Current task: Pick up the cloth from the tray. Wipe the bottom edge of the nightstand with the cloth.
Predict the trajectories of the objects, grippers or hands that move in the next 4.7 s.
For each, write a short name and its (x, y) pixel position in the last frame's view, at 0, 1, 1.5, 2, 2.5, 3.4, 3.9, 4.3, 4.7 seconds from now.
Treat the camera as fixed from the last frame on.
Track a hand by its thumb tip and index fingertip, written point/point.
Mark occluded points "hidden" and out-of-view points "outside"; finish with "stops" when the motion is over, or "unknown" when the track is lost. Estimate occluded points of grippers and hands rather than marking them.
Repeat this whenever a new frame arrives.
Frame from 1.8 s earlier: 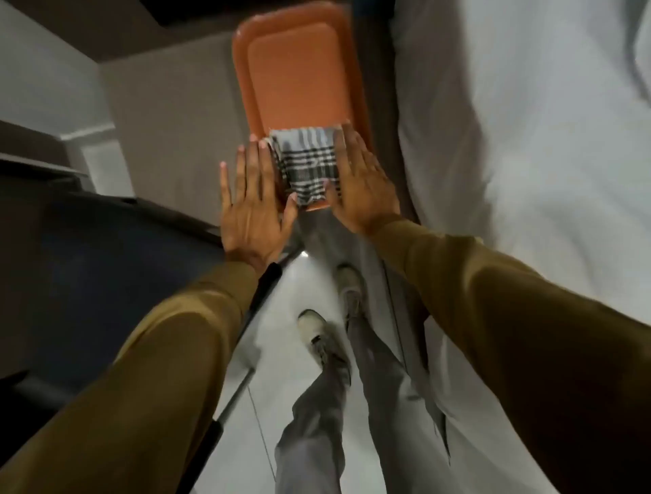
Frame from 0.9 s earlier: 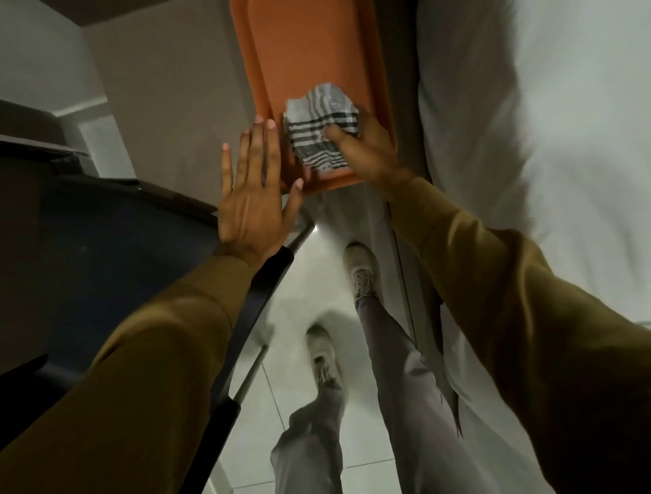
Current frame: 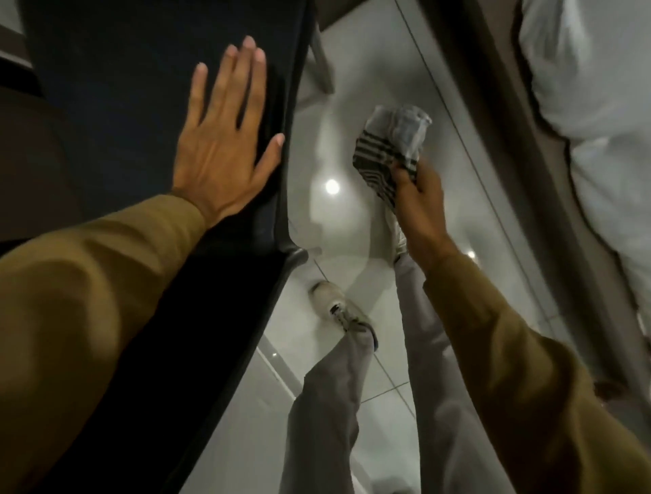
black and white checkered cloth: (390, 150) (307, 245) (303, 246) (309, 243) (308, 243) (309, 237) (307, 248) (306, 244) (316, 241)
left hand: (281, 126)/(250, 47) (309, 186)/(312, 143) (307, 196)/(300, 155) (320, 190)/(306, 143) (322, 191)/(317, 142) (314, 185)/(303, 133) stops
right hand: (396, 167)/(392, 155) (319, 252)/(314, 243) (312, 256)/(308, 246) (321, 244)/(310, 242) (320, 235)/(314, 238) (321, 245)/(316, 243) (308, 262)/(310, 250) (321, 247)/(318, 236) (327, 240)/(321, 240)

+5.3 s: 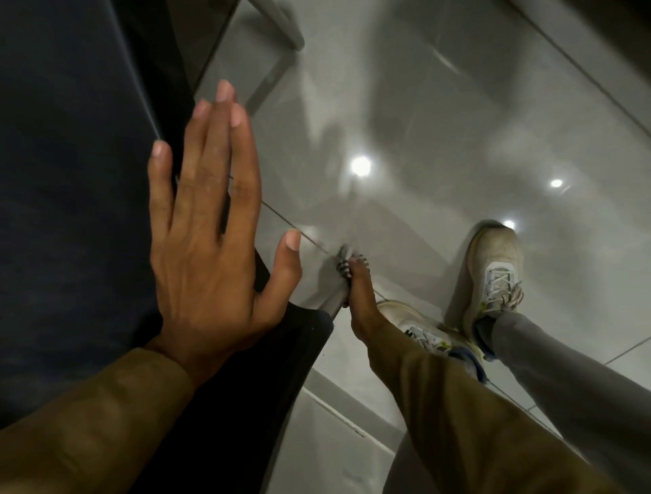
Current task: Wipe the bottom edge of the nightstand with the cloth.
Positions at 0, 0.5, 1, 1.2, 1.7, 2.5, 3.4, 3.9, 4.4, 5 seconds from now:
black and white checkered cloth: (349, 262) (337, 268) (334, 302) (330, 234) outside outside outside outside outside outside
left hand: (285, 211)/(221, 111) (287, 211)/(223, 107) (298, 221)/(247, 110) (284, 200)/(226, 84) outside outside outside outside outside outside
right hand: (356, 256)/(348, 257) (356, 273)/(353, 256) (336, 281)/(320, 294) (350, 227)/(332, 249) outside outside outside outside outside outside

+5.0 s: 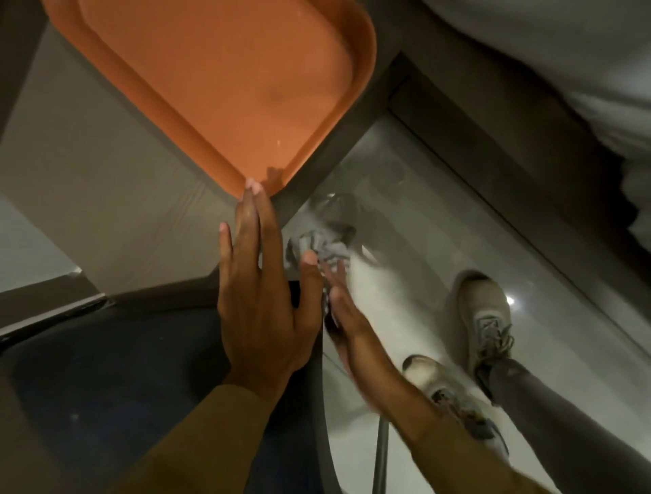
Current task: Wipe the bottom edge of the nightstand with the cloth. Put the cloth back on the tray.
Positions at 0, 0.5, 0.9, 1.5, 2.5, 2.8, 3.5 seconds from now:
black and white checkered cloth: (321, 252) (333, 238) (344, 234) (343, 232) (357, 154) (245, 80) (233, 68)
left hand: (301, 247)/(252, 189) (302, 248)/(258, 195) (307, 246)/(263, 194) (296, 249)/(262, 196) (235, 193)/(242, 171) (127, 15)/(211, 73) (235, 115)/(154, 85)
right hand: (336, 286)/(328, 256) (337, 242)/(328, 237) (344, 232)/(328, 232) (333, 226)/(339, 229) (359, 84)/(332, 78) outside (273, 34)/outside

